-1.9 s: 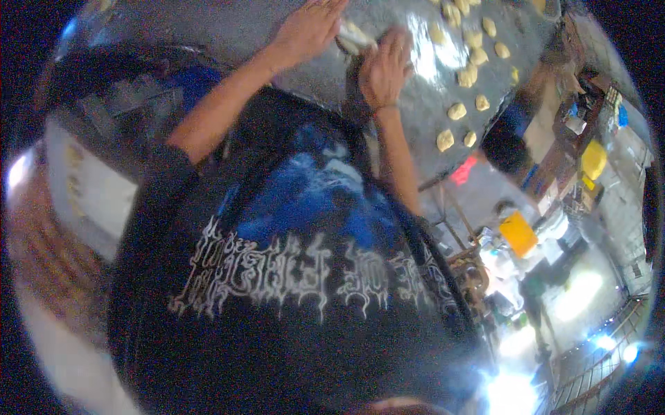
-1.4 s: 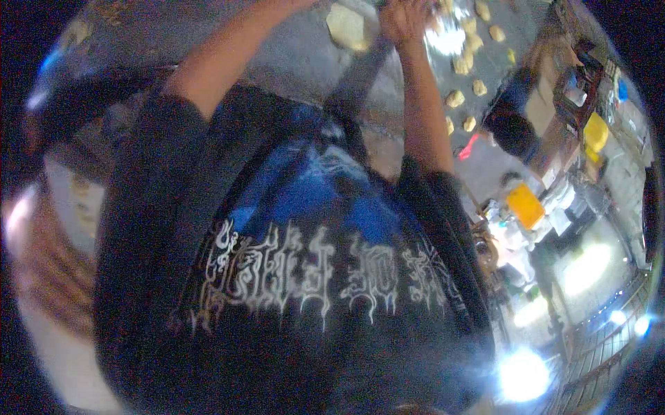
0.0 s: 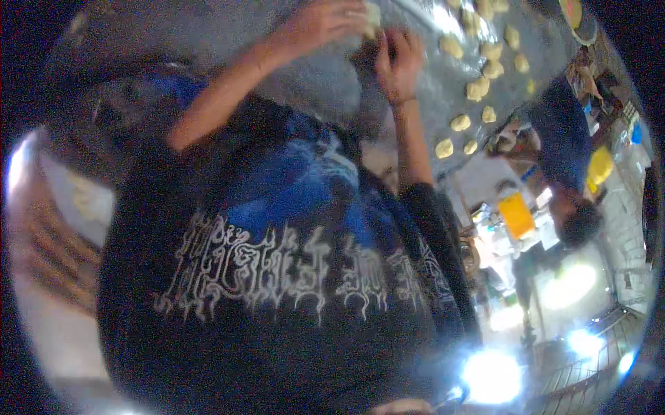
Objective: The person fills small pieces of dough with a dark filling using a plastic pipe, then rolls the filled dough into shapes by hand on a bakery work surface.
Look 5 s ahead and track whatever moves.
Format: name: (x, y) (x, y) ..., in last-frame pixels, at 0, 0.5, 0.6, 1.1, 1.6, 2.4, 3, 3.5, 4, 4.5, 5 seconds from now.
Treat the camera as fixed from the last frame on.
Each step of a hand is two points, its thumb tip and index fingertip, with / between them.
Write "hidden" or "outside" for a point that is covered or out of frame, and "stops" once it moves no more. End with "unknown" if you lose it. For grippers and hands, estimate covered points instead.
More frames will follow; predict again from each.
filled dough piece: (371, 21) (357, 10) (382, 8) outside (113, 107) (85, 251) stops
left hand: (352, 35)/(364, 20) (356, 49)/(366, 21) (366, 35)/(375, 5) (271, 20)/outside (203, 135)/(187, 133) (122, 205)/(114, 203) (113, 214)/(107, 206) (151, 362)/(150, 363) (308, 406)/(322, 405) (198, 403)/(200, 403) (88, 267)/(72, 257)
right hand: (376, 42)/(384, 29) (360, 47)/(377, 19) (366, 31)/(401, 7) outside (146, 26)/(156, 13) (103, 166)/(102, 166) (262, 63)/(280, 39) (189, 67)/(187, 26) (137, 54)/(130, 25) (94, 149)/(84, 120) (67, 215)/(56, 191)

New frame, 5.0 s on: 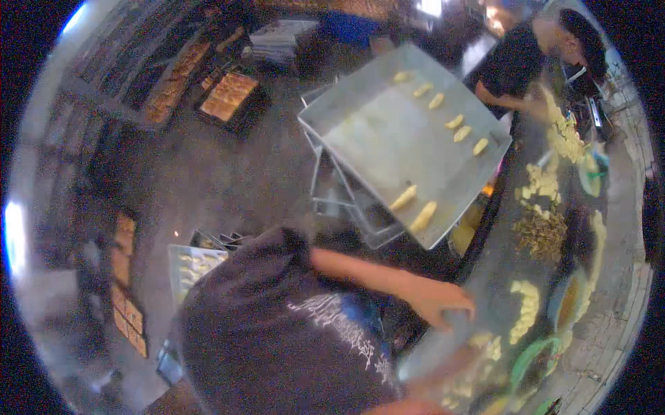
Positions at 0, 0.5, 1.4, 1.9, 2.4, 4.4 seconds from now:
filled dough piece: hidden (454, 307) (449, 294) (443, 268) (445, 268) (468, 379)
left hand: (451, 332)/(469, 318) (451, 319)/(460, 299) (446, 288)/(448, 282) (456, 261)/(454, 249) (457, 278)/(451, 275) (457, 333)/(460, 331)
right hand: (474, 324)/(485, 304) (445, 317)/(466, 302) (454, 298)/(459, 289) (443, 270)/(446, 258) (434, 281)/(448, 270) (468, 378)/(477, 378)

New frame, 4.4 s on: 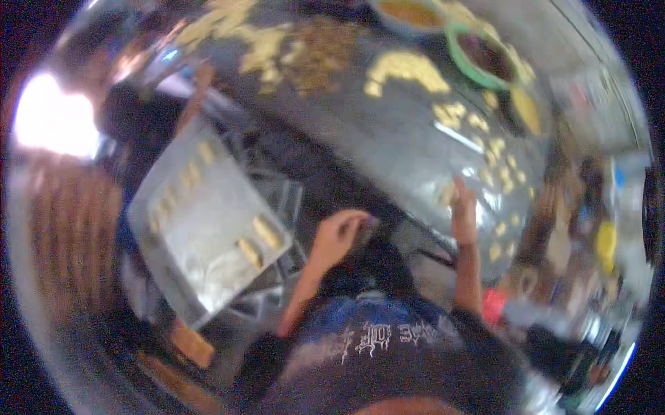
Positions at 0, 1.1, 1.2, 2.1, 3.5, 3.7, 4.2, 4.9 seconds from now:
filled dough piece: (448, 194) hidden hidden (356, 200) (343, 91) (323, 98) (189, 213) (189, 147)
left hand: (360, 221)/(362, 214) (396, 168)/(393, 160) (392, 172)/(389, 165) (347, 208)/(349, 184) (352, 100)/(334, 87) (334, 111)/(319, 92) (213, 221)/(193, 184) (198, 168)/(209, 139)
right hand: (446, 196)/(452, 179) (484, 39)/(472, 32) (473, 50)/(456, 41) (392, 187)/(355, 190) (311, 84)/(305, 72) (323, 73)/(318, 64) (311, 62)/(297, 54) (158, 150)/(158, 106)

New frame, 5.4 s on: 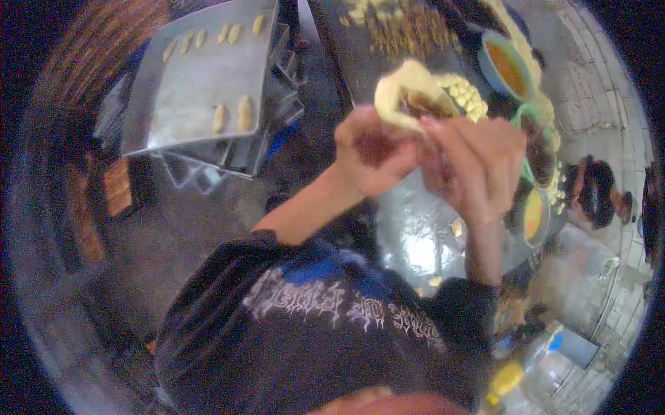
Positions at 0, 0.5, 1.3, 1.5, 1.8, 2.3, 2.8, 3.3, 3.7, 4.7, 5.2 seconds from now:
white plastic pipe: (465, 175) (465, 175) (465, 175) (465, 175) (465, 175) (452, 174) (430, 209) hidden hidden (442, 194) (444, 193)
filled dough piece: (414, 98) (434, 98) (430, 200) (431, 203) (433, 195) (434, 199) (434, 199) (434, 199) (434, 199) (442, 196) (444, 198)
left hand: (372, 118)/(410, 96) (452, 102)/(445, 102) (430, 198)/(434, 193) (434, 201)/(438, 196) (433, 192)/(440, 188) (440, 180)/(442, 168) (434, 202)/(445, 191) (449, 186)/(459, 174) (451, 183)/(459, 171) (426, 212)/(440, 207) (428, 210)/(430, 202)
right hand: (429, 130)/(430, 120) (460, 111)/(466, 99) (435, 205)/(436, 205) (436, 210)/(442, 212) (442, 206)/(451, 208) (456, 190)/(462, 182) (432, 214)/(443, 205) (445, 197)/(458, 193) (446, 206)/(458, 202) (459, 201)/(474, 202) (456, 207)/(470, 202)

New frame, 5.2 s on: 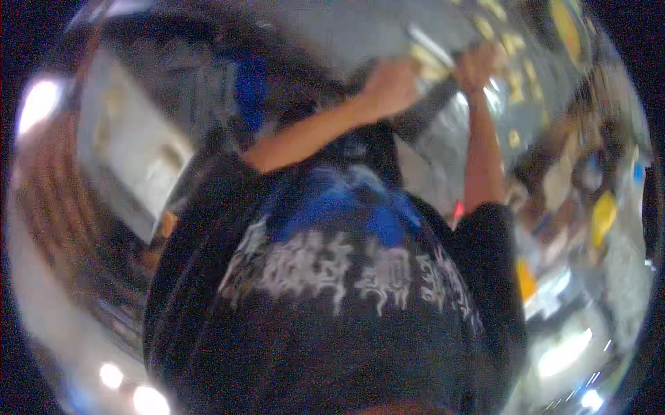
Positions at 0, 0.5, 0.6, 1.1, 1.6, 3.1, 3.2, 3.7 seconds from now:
white plastic pipe: (432, 47) (423, 43) (439, 40) outside outside stops
filled dough piece: (428, 64) (427, 62) (426, 61) (423, 57) (412, 54) (171, 113) (159, 132) (176, 172)
left hand: (416, 87)/(416, 73) (417, 57)/(410, 55) (429, 54)/(424, 52) (415, 54)/(412, 53) (404, 65)/(408, 56) (258, 194)/(255, 185) (249, 202)/(244, 194) (176, 230)/(166, 230)
right hand: (460, 54)/(474, 42) (448, 51)/(457, 35) (460, 62)/(465, 49) (452, 19)/(452, 13) (418, 68)/(415, 55) (189, 117)/(180, 104) (170, 137)/(160, 125) (175, 165)/(160, 178)

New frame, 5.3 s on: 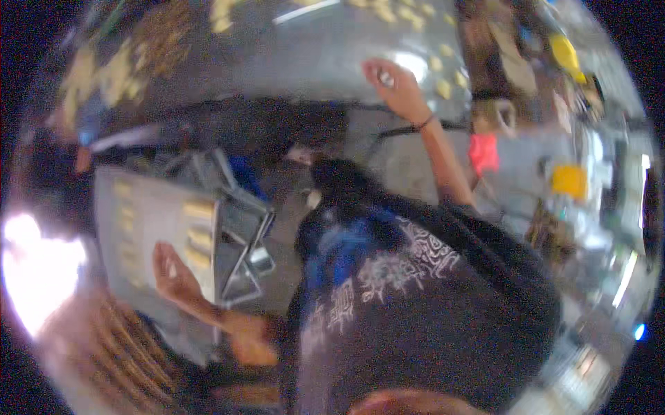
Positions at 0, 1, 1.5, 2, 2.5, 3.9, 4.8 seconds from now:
small dough ball: (444, 89) (400, 47) (371, 23) (398, 72) (425, 142) hidden outside
left hand: (170, 256)/(163, 247) (367, 57)/(363, 55) (352, 27)/(353, 27) (405, 79)/(414, 69) (432, 146)/(434, 144) outside (234, 1)/(251, 2)
right hand: (370, 76)/(369, 65) (391, 66)/(399, 51) (354, 30)/(366, 36) (373, 68)/(384, 57) (422, 147)/(423, 126) outside outside

